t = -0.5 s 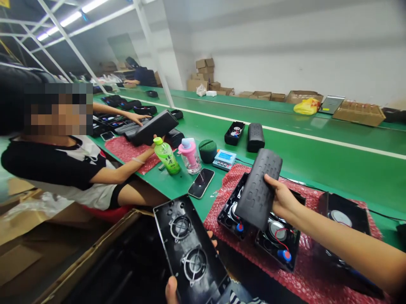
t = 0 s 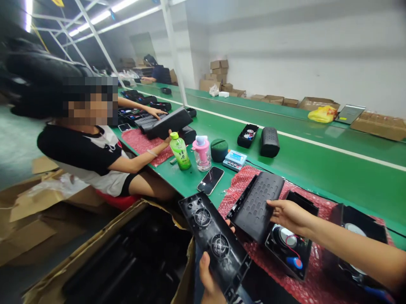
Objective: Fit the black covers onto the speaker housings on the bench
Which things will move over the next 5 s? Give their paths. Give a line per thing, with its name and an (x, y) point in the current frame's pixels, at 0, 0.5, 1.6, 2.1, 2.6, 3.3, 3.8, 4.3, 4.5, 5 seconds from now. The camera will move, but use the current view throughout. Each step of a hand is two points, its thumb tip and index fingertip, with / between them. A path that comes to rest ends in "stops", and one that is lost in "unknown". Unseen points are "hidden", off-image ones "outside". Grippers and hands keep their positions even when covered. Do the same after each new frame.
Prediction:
black patterned speaker cover: hidden hidden (169, 255) (136, 269) (259, 245) (301, 231) (294, 229) (294, 230) (292, 235) (293, 229)
right hand: (265, 204)/(266, 205) (274, 222)/(240, 207) (262, 218)/(233, 204) (244, 207)/(235, 177) (296, 205)/(244, 212) (322, 265)/(280, 239) (309, 254)/(269, 229) (310, 263)/(268, 230) (302, 254)/(275, 205) (282, 221)/(276, 192)

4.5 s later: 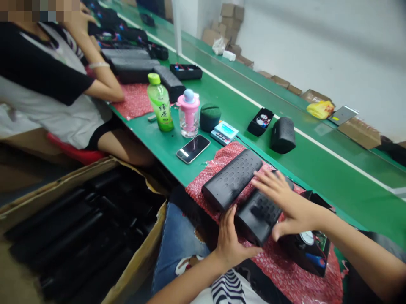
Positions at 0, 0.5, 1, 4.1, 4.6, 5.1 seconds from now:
black patterned speaker cover: (232, 178) (232, 178) (232, 178) (232, 178) (232, 178) (239, 171)
black patterned speaker cover: (263, 211) (268, 206) (281, 194) (281, 194) (281, 194) (263, 201)
black speaker housing with drivers: (252, 232) (252, 232) hidden hidden hidden (247, 223)
black speaker housing with drivers: (311, 236) (311, 236) (311, 225) (339, 229) stops
left hand: (263, 251)/(234, 208) (251, 239)/(236, 206) (276, 224)/(288, 205) unknown
right hand: (269, 229)/(257, 181) (258, 198)/(260, 170) (300, 210)/(335, 208) outside (289, 237)/(279, 225) (264, 201)/(255, 194)

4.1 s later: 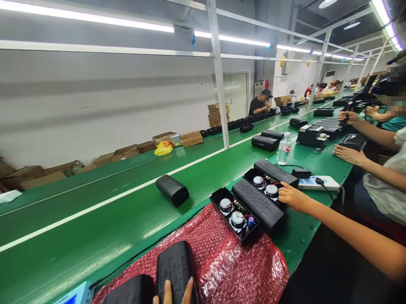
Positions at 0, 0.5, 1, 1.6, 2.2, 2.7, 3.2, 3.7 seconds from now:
black patterned speaker cover: (129, 292) (129, 292) outside outside outside outside outside outside
black patterned speaker cover: (176, 270) (176, 270) outside (210, 294) outside (188, 296) (183, 290) (181, 286)
right hand: (289, 201)/(282, 204) (225, 294)/(220, 283) outside outside/(196, 268) outside/(188, 273) outside/(188, 271) outside/(191, 270) outside/(191, 268)

